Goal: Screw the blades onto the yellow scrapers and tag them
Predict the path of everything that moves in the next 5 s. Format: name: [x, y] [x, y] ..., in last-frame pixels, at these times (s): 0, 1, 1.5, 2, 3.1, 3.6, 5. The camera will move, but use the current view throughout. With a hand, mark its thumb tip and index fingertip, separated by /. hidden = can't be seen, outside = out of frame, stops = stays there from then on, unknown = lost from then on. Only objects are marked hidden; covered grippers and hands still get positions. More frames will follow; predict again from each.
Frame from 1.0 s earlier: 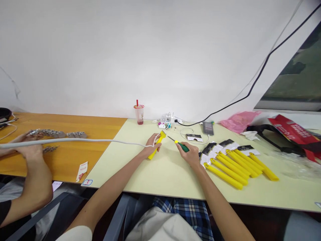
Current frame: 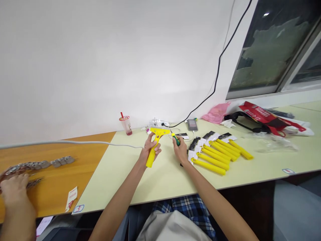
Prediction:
yellow scraper: [154, 144] [169, 123] [160, 135] [138, 172] [139, 106] [150, 107] [152, 104]
green and yellow screwdriver: [175, 138] [176, 137] [189, 127] [184, 129] [174, 101] [176, 101] [177, 102]
black and white card tag: [183, 137] [183, 137] [183, 137] [178, 134] [162, 113] [163, 115] [166, 108]
left hand: [157, 142]/[156, 132] [172, 128]/[171, 118] [171, 135]/[173, 132] [148, 151]/[145, 152] [133, 99]/[131, 96] [144, 99]/[144, 95] [146, 101]/[146, 100]
right hand: [174, 138]/[174, 137] [175, 135]/[174, 138] [183, 125]/[188, 129] [181, 135]/[183, 132] [163, 109]/[173, 109] stops

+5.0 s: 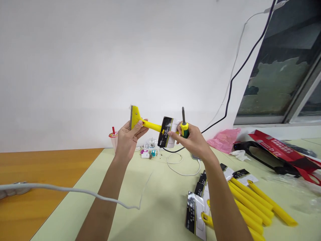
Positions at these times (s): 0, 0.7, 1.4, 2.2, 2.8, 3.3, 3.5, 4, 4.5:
yellow scraper: [149, 125] [153, 130] [155, 131] [156, 131] [163, 133] [163, 131] [163, 131] [166, 125] [168, 129]
green and yellow screwdriver: [185, 126] [180, 137] [179, 139] [178, 142] [175, 143] [178, 141] [178, 140] [180, 134] [181, 128]
black and white card tag: [169, 133] [165, 141] [163, 143] [163, 138] [161, 140] [163, 136] [163, 136] [164, 124] [163, 129]
left hand: [143, 120]/[142, 119] [151, 125]/[151, 125] [150, 124]/[152, 127] [150, 121]/[152, 124] [161, 129]/[160, 130] [161, 131]/[160, 125] [160, 129]/[160, 124] [149, 122]/[145, 118] [144, 117]/[157, 122]
right hand: [167, 132]/[181, 135] [163, 140]/[181, 142] [163, 141]/[178, 143] [170, 145]/[174, 141] [164, 145]/[166, 142] [164, 140]/[167, 141] [162, 139]/[171, 141] [169, 130]/[168, 128] [178, 130]/[170, 126]

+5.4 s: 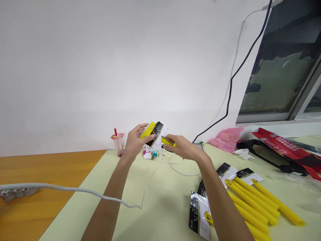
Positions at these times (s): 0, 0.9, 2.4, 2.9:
yellow scraper: [159, 137] [163, 129] [160, 140] [160, 153]
green and yellow screwdriver: [173, 143] [176, 137] [183, 140] [188, 138]
black and white card tag: [157, 135] [154, 124] [146, 140] [150, 143]
left hand: [158, 135]/[151, 125] [147, 122]/[157, 126] [150, 132]/[146, 123] [157, 138]/[154, 134]
right hand: [163, 145]/[168, 146] [165, 137]/[161, 126] [168, 147]/[178, 146] [171, 139]/[175, 141]

